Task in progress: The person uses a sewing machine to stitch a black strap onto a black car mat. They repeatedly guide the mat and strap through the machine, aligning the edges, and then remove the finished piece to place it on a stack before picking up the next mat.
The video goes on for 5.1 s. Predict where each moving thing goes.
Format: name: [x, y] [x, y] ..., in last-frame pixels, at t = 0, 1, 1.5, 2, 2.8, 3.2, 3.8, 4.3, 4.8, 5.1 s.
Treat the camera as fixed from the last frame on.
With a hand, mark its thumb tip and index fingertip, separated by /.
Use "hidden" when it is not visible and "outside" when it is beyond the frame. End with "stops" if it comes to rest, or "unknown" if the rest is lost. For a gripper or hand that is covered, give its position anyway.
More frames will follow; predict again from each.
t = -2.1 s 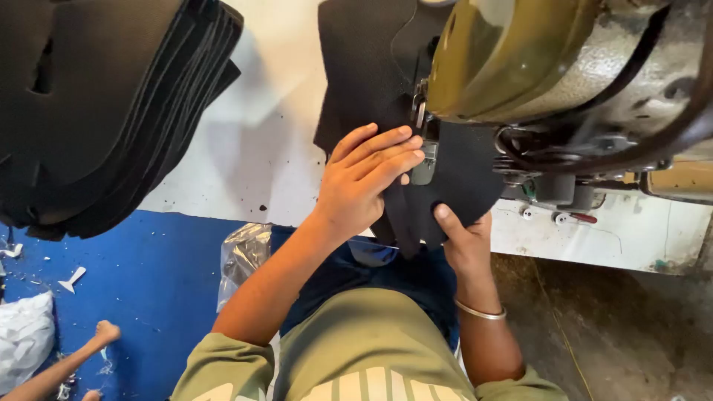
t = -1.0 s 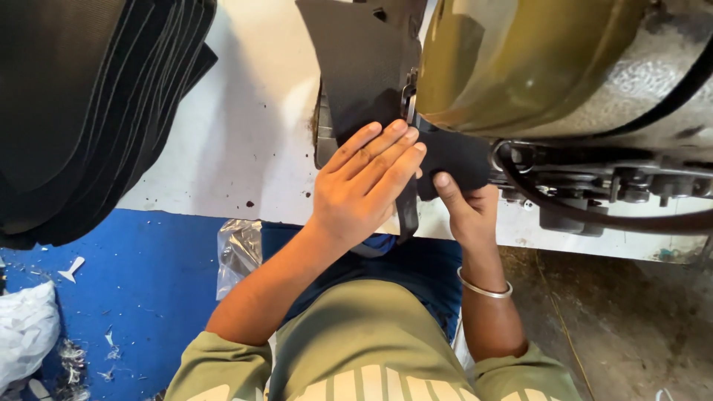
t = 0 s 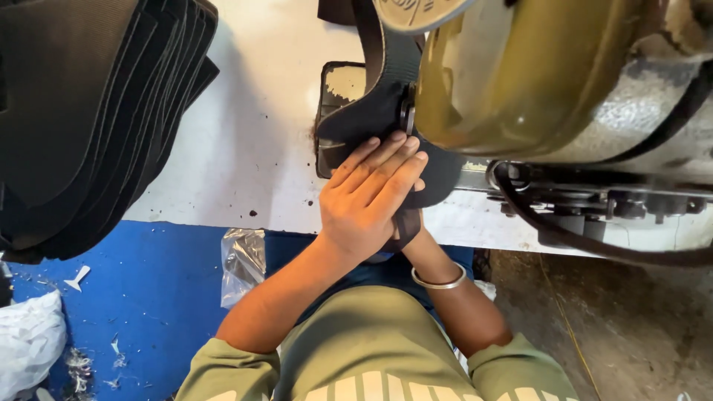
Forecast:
black U-shaped mat piece: [379, 111] [415, 181] [408, 162] [402, 148] [394, 108] [383, 99] [384, 94] [374, 91] [377, 77] [375, 76]
long black strap: [410, 223] [386, 236] [384, 232] [383, 230] [394, 222] [397, 202] [421, 185] [409, 186] [411, 189] [409, 194]
left hand: [411, 175]/[419, 150] [382, 182]/[385, 175] unknown
right hand: [360, 194]/[365, 162] [457, 211]/[452, 201] [428, 234]/[436, 228] [432, 236]/[439, 229] [458, 143]/[484, 128] [450, 151]/[468, 121] [422, 170]/[427, 144] [420, 170]/[430, 147] [423, 143]/[443, 150] [423, 143]/[440, 151]

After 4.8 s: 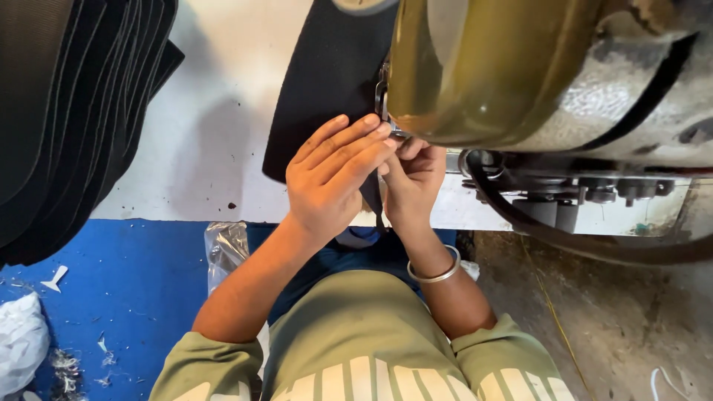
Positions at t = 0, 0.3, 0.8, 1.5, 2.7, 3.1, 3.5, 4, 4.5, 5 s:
black U-shaped mat piece: [332, 84] [330, 82] [342, 1] [342, 1] [342, 1] [342, 1] [342, 1] [342, 1] [342, 1] hidden
black U-shaped mat piece: [28, 89] [28, 89] [28, 89] [28, 89] [267, 252] [249, 271] [243, 270] [306, 166] [317, 148] [320, 127]
long black strap: [373, 195] [372, 199] [384, 184] [386, 168] [389, 136] [373, 145] [387, 146] [378, 207] [371, 207] [364, 203]
left hand: [379, 152]/[386, 140] [384, 156]/[387, 144] [365, 257]/[371, 251] [11, 101]/outside [234, 255]/[225, 236] [212, 275]/[205, 244] [223, 279]/[207, 261] [333, 207]/[311, 180] [347, 195]/[322, 155] [342, 167]/[318, 124]
right hand: [387, 146]/[407, 154] [387, 147]/[404, 154] [398, 173]/[381, 160] [366, 235]/[361, 210] [388, 184]/[377, 176] [370, 194]/[358, 185] [386, 201]/[374, 191] [386, 267]/[366, 258] [365, 281]/[347, 270] [354, 269]/[341, 260]

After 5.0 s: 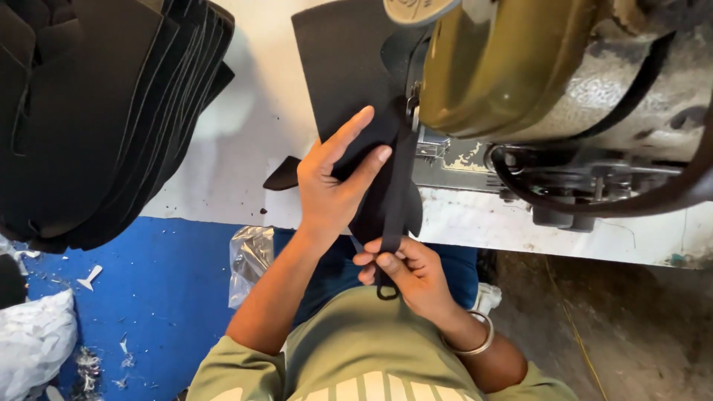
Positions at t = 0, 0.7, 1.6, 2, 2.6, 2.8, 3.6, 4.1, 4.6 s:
black U-shaped mat piece: [368, 117] [361, 113] [389, 121] [391, 119] [391, 120] [390, 122] [387, 113] [385, 115] [377, 111]
long black strap: [398, 195] [392, 216] [382, 214] [392, 211] [413, 208] [409, 205] [404, 205] [406, 214] [409, 203]
left hand: [385, 154]/[368, 113] [407, 173]/[408, 160] [406, 168]/[408, 154] [412, 165]/[413, 152] [417, 167]/[421, 146] [411, 170]/[421, 152] [417, 168]/[420, 151] [418, 166]/[425, 146] [412, 166]/[421, 146]
right hand: [385, 256]/[372, 247] [459, 178]/[427, 177] [434, 192]/[446, 156] [442, 181]/[444, 159] [403, 193]/[417, 162] [379, 196]/[391, 166] [490, 166]/[491, 151] [434, 167]/[456, 148] [421, 179]/[427, 153]

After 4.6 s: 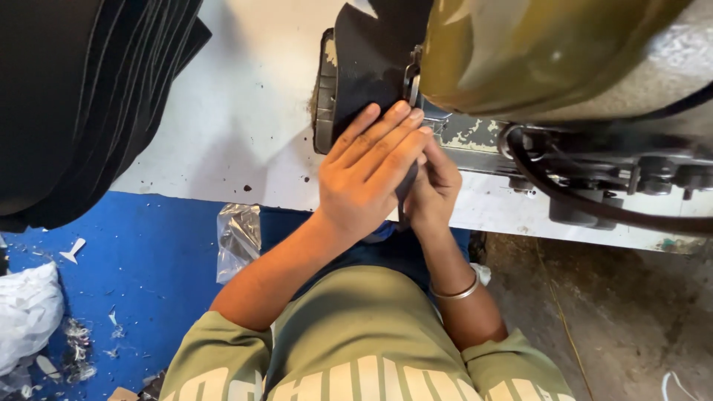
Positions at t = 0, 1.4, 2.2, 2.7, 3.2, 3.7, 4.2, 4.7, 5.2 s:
black U-shaped mat piece: [373, 84] [377, 56] [337, 64] [337, 64] [337, 64] [337, 64] [337, 64] hidden hidden
black U-shaped mat piece: [45, 84] [45, 84] [45, 84] [45, 84] [88, 79] [249, 207] [348, 117] [356, 98] [356, 93]
long black strap: [405, 187] [397, 188] [403, 160] [425, 138] [419, 139] [410, 147] [402, 179] [395, 175] [390, 174]
left hand: [410, 147]/[421, 124] [415, 146]/[423, 128] [352, 246]/[360, 235] [109, 141]/[88, 126] outside [236, 236]/[225, 212] [370, 157]/[360, 122] [376, 137]/[358, 89] [374, 111]/[355, 62]
right hand: [417, 162]/[423, 134] [413, 133]/[427, 150] [400, 168]/[384, 153] [413, 181]/[401, 174] [405, 184]/[393, 178] [399, 192]/[387, 186] [398, 239]/[379, 227] [381, 242]/[364, 229] [375, 237]/[360, 229]

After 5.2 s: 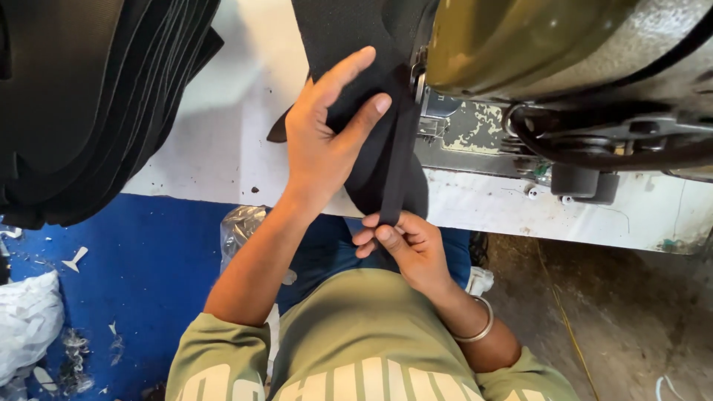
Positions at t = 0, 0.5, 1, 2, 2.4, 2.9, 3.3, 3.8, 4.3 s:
black U-shaped mat piece: [368, 89] [361, 88] [385, 104] [388, 96] [389, 95] [388, 96] [384, 92] stops
long black strap: [398, 169] [385, 208] [374, 202] [398, 190] [410, 178] [407, 173] [404, 181] [401, 191] [403, 185]
left hand: [386, 103]/[369, 56] [397, 153]/[415, 135] [398, 157]/[412, 140] [412, 147]/[418, 127] [407, 146]/[421, 122] [416, 147]/[421, 126] [406, 148]/[418, 128] [414, 153]/[423, 131] [407, 146]/[415, 125]
right hand: [383, 230]/[368, 223] [390, 253]/[390, 232] [448, 187]/[458, 162] [451, 156]/[460, 133] [427, 160]/[436, 133] [384, 177]/[398, 143] [333, 144]/[354, 119] [463, 193]/[462, 194] [435, 139]/[455, 115]

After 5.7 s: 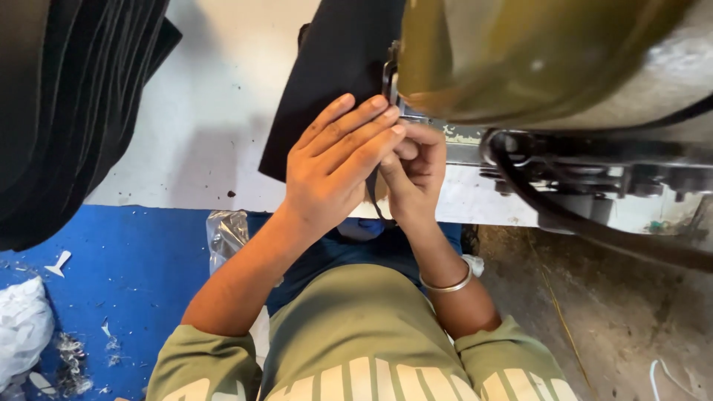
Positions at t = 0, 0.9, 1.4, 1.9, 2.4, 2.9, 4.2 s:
black U-shaped mat piece: [334, 78] [326, 57] [315, 107] stops
long black strap: [373, 192] [366, 193] [375, 187] [402, 294] [390, 192] [389, 191] [393, 157]
left hand: [383, 143]/[397, 123] [382, 142]/[388, 127] [358, 279]/[366, 270] [370, 266]/[399, 241] [385, 282]/[404, 261] [363, 242]/[366, 226] outside
right hand: [385, 154]/[403, 128] [416, 135]/[418, 138] [377, 182]/[356, 176] outside [383, 261]/[374, 248] [396, 155]/[382, 136] [387, 196]/[370, 187]

